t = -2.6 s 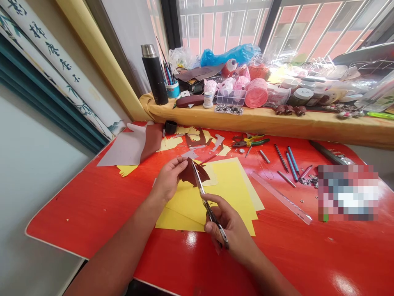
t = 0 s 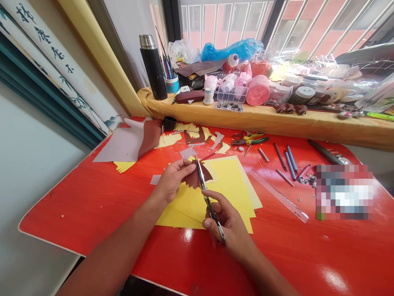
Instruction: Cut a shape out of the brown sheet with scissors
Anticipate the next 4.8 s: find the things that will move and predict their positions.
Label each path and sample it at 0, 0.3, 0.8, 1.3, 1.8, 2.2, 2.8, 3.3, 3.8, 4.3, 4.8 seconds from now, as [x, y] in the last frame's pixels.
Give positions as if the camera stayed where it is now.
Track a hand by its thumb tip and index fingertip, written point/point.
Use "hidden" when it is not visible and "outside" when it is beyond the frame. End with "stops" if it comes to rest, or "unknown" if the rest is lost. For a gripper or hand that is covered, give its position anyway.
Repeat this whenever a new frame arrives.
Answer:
right hand: [199, 216]/[199, 194] [199, 215]/[199, 194] [199, 216]/[198, 201] stops

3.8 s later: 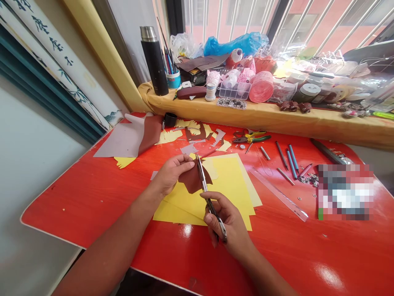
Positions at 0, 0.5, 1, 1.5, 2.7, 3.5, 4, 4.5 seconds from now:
jagged brown sheet cutout: [193, 176] [192, 174] [189, 173] [189, 169] [180, 164] stops
right hand: [202, 210]/[199, 198] [200, 211]/[200, 199] [199, 212]/[198, 199] [200, 211]/[199, 199] [196, 215]/[196, 203] stops

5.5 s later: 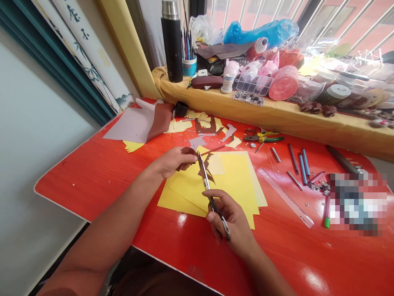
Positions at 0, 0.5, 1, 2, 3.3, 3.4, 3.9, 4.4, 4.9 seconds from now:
metal scissors: [208, 189] [207, 189] [208, 191] [234, 180] [238, 183] [237, 182] [241, 182] stops
jagged brown sheet cutout: [188, 155] [188, 155] [187, 156] [210, 169] [220, 174] [220, 174] [223, 178] stops
left hand: [199, 160]/[194, 161] [198, 161]/[192, 161] [195, 163]/[191, 162] [209, 160]/[211, 158] [218, 168]/[222, 161] [218, 168]/[222, 161] [222, 175]/[223, 169] [223, 176]/[224, 171] [224, 177]/[225, 173]
right hand: [204, 210]/[202, 197] [203, 210]/[202, 198] [200, 211]/[201, 200] [226, 185]/[224, 180] [232, 181]/[230, 184] [231, 182]/[229, 185] [236, 181]/[234, 185] stops

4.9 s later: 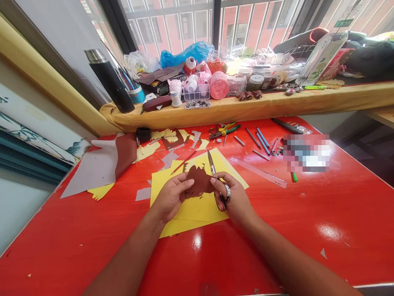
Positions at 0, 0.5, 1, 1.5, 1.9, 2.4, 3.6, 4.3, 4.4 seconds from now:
metal scissors: [215, 177] [215, 176] [215, 175] [214, 175] [210, 179] [210, 179] [197, 187] [193, 191] [194, 191]
jagged brown sheet cutout: [199, 181] [199, 182] [198, 183] [198, 183] [196, 185] [196, 187] [182, 177] [177, 179] [177, 179]
left hand: [198, 179]/[200, 174] [200, 182]/[204, 178] [200, 183]/[203, 181] [199, 182]/[203, 180] [199, 181]/[196, 171] [196, 182]/[192, 176] [182, 167]/[180, 169] [179, 166]/[178, 167] [178, 167]/[178, 168]
right hand: [209, 178]/[212, 181] [210, 177]/[213, 179] [210, 177]/[213, 180] [210, 177]/[213, 180] [205, 181]/[209, 185] [204, 182]/[208, 185] [192, 205]/[190, 193] [188, 215]/[188, 201] [188, 215]/[188, 202]

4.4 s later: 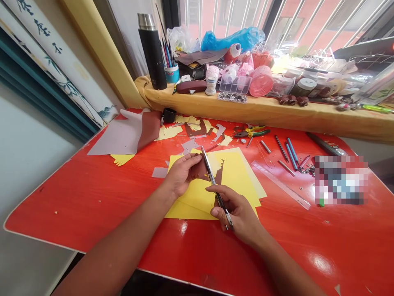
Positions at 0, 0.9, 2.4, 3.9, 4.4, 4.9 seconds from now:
left hand: [204, 156]/[200, 157] [203, 157]/[198, 159] [202, 158]/[197, 160] [201, 159]/[198, 160] [200, 157]/[196, 159] [201, 157]/[194, 161]

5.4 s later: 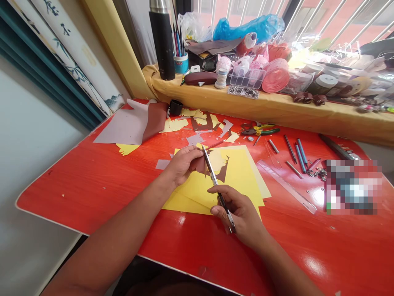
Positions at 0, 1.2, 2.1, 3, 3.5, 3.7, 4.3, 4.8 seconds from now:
metal scissors: [216, 185] [233, 176] [237, 175] [242, 174] [233, 175] [232, 176] [238, 174] [238, 174]
jagged brown sheet cutout: [198, 164] [210, 163] [219, 176] [223, 173] [221, 170] [213, 171] [216, 184] [220, 181]
left hand: [207, 153]/[200, 156] [210, 151]/[204, 153] [224, 165]/[214, 164] [221, 167]/[218, 165] [220, 164]/[215, 162] [217, 159]/[213, 157] [225, 175]/[221, 173] [227, 185]/[222, 183]
right hand: [207, 205]/[206, 195] [223, 184]/[222, 178] [231, 177]/[232, 182] [236, 173]/[239, 180] [225, 180]/[229, 185] [227, 179]/[224, 183] [232, 176]/[230, 180] [232, 177]/[233, 182]

